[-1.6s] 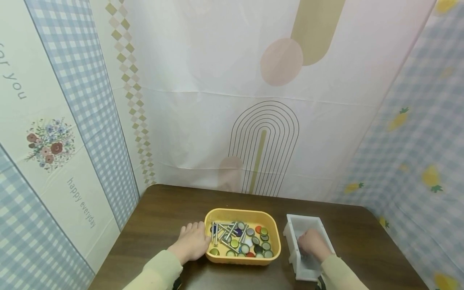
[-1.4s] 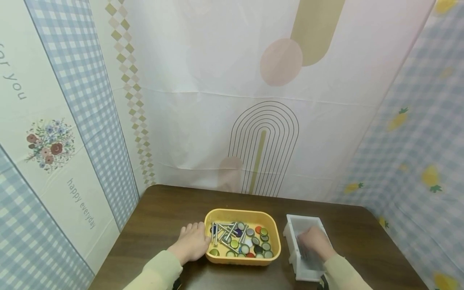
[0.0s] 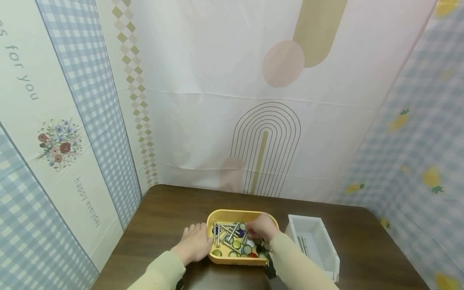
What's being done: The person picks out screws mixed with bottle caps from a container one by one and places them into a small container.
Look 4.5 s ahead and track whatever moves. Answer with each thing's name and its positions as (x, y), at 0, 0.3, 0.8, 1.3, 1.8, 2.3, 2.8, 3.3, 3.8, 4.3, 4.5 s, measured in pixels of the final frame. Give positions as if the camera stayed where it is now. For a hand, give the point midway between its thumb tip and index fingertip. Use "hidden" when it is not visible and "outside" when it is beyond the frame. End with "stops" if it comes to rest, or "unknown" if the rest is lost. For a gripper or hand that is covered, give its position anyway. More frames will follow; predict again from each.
long silver screw: (244, 239) (244, 239) (243, 240) (243, 239) (244, 239) (244, 239) (244, 239) (248, 237) (254, 236) (270, 226) (276, 225)
right hand: (249, 228) (248, 229) (249, 231) (247, 231) (247, 231) (247, 231) (246, 230) (250, 227) (256, 226) (270, 223) (276, 221)

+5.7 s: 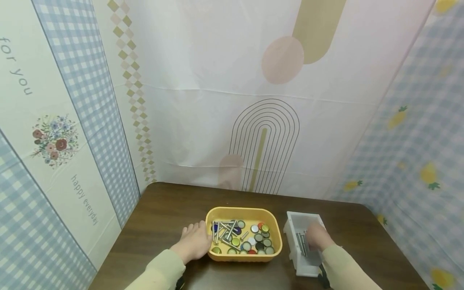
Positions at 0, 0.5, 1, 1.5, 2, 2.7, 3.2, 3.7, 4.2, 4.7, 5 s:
short silver screw: (244, 237) (244, 237) (244, 237) (244, 237) (244, 237) (244, 236) (244, 236) (245, 235) (251, 229) (274, 220) (278, 221)

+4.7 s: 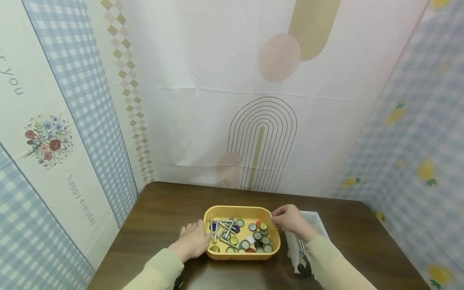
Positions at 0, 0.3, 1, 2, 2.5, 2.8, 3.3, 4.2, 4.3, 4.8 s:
short silver screw: (273, 218) (276, 219) (294, 217) (297, 236) stops
right hand: (273, 218) (277, 219) (296, 218) (302, 237) (302, 238) (302, 235) (290, 213) (233, 234) (231, 236) (227, 242)

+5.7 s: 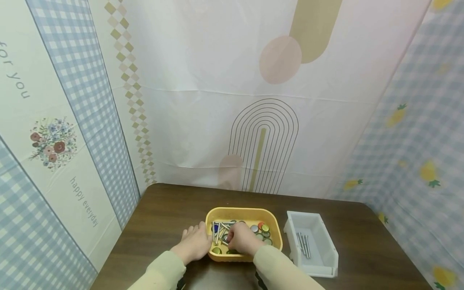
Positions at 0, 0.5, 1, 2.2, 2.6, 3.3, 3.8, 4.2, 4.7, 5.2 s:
long silver screw: (230, 241) (231, 239) (239, 231) (261, 223) (286, 218) (304, 229) (303, 240) stops
right hand: (232, 245) (234, 243) (242, 231) (262, 217) (286, 213) (305, 227) (307, 238) (306, 241) (309, 244) (309, 244)

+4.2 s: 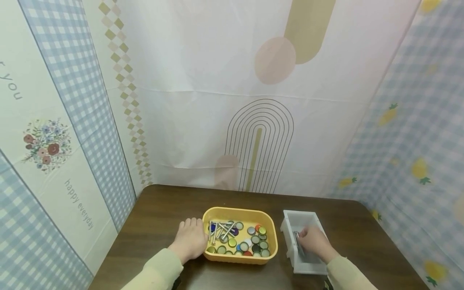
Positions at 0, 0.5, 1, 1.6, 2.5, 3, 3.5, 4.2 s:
right hand: (303, 240) (306, 242) (306, 243) (305, 243) (304, 242) (303, 242) (303, 228) (258, 213)

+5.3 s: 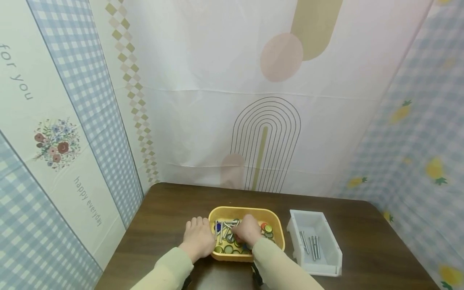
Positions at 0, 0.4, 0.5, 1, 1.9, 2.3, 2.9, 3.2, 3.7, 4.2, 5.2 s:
long silver screw: (234, 229) (236, 229) (237, 228) (247, 223) (277, 222) (289, 223) (304, 227) (304, 230) (307, 240) (306, 242) (306, 244)
right hand: (237, 232) (237, 233) (239, 233) (249, 225) (279, 223) (290, 224) (306, 229) (306, 234) (314, 243) (314, 245) (308, 229)

